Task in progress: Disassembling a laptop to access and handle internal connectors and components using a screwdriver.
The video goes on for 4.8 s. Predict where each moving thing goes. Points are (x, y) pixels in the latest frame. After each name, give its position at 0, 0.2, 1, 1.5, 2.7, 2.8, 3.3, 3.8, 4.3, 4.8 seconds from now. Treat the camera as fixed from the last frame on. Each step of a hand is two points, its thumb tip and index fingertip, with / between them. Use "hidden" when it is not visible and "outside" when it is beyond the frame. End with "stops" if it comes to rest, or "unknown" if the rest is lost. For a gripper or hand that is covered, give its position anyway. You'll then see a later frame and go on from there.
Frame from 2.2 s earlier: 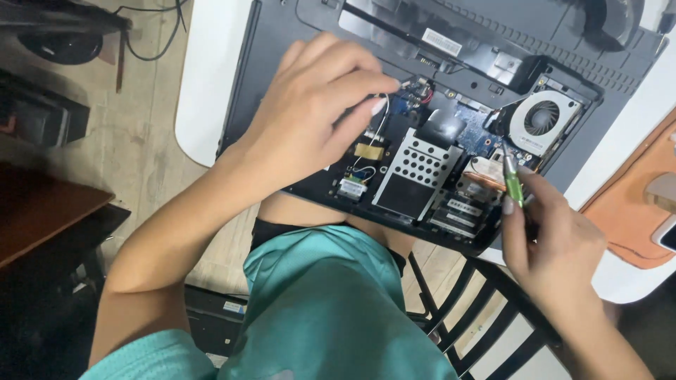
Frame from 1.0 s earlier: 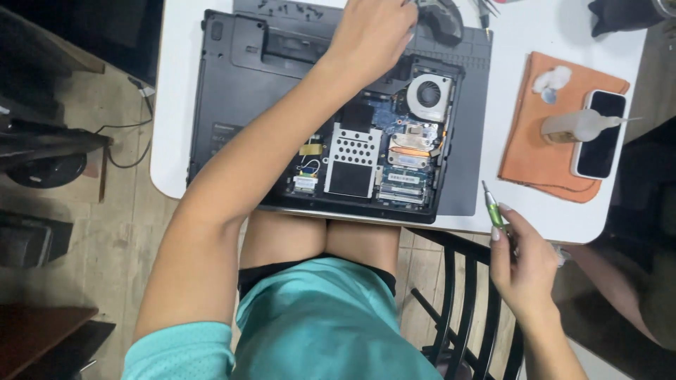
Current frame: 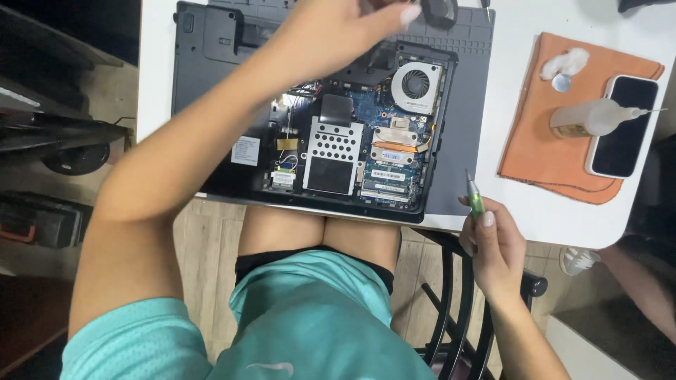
green-handled screwdriver: (476, 205) (475, 215) (398, 169) (392, 134) (382, 132) (383, 131) (386, 134) (387, 140) (394, 139) (393, 129)
metal tweezers: (370, 5) (351, 124) (370, 151) (370, 109) (383, 134) (384, 134) (390, 143) (392, 151) (401, 154) (406, 150)
left hand: (410, 12)/(390, 22) (357, 126)/(363, 118) (353, 147)/(361, 130) (315, 63)/(319, 59) (304, 45)/(311, 48) (302, 42)/(311, 48) (294, 37)/(308, 45) (310, 48)/(307, 53) (316, 51)/(307, 45) (294, 33)/(299, 53)
right hand: (487, 215)/(461, 200) (438, 216)/(450, 231) (384, 171)/(384, 166) (382, 125)/(388, 131) (373, 125)/(387, 127) (374, 125)/(388, 126) (377, 127)/(389, 126) (377, 136)/(390, 134) (383, 134)/(396, 133) (377, 127)/(398, 126)

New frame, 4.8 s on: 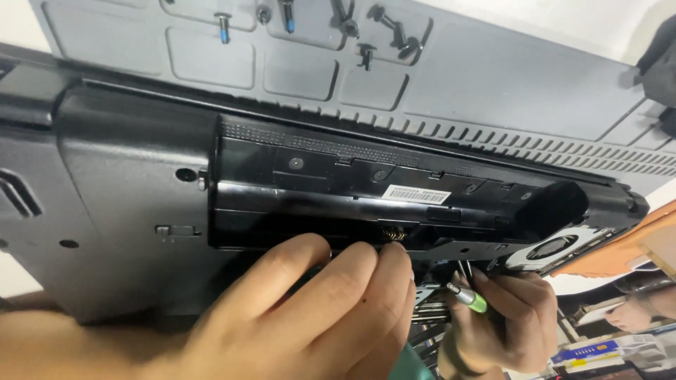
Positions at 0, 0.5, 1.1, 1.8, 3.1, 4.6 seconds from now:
green-handled screwdriver: (476, 303) (474, 301) (469, 309) (467, 307) (467, 312) (446, 309)
metal tweezers: (469, 278) (467, 276) (461, 277) (456, 277) (459, 278) (441, 270)
left hand: (398, 296)/(389, 292) (421, 281)/(395, 279) (415, 279)/(400, 271) (411, 277)/(396, 275) (380, 283)/(391, 258) (413, 276)/(390, 283)
right hand: (453, 285)/(480, 280) (457, 269)/(476, 277) (454, 278)/(471, 285) (449, 279)/(468, 284) (445, 275)/(453, 286) (428, 278)/(451, 283)

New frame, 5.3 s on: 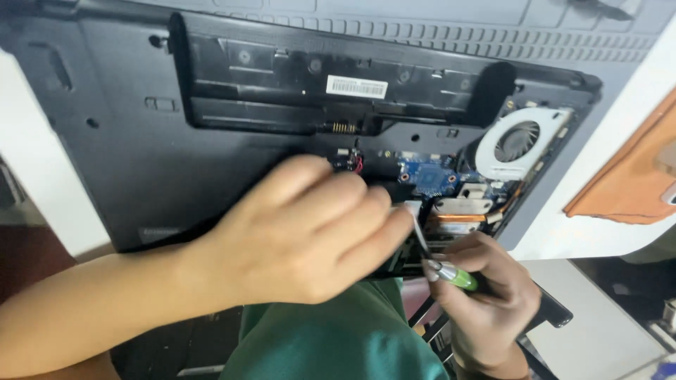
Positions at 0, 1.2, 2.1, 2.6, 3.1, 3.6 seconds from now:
green-handled screwdriver: (463, 280) (626, 151) (617, 152) (614, 149) (608, 153) (605, 163)
metal tweezers: (423, 241) (342, 226) (388, 252) (407, 256) (400, 256) (409, 262)
left hand: (385, 224)/(403, 208) (394, 192)/(377, 185) (414, 188)/(398, 206) (422, 199)/(407, 206) (413, 197)/(405, 206) (421, 198)/(416, 193)
right hand: (424, 266)/(441, 275) (628, 175)/(628, 149) (623, 185)/(584, 196) (621, 183)/(576, 199) (614, 184)/(573, 199) (605, 190)/(569, 206)

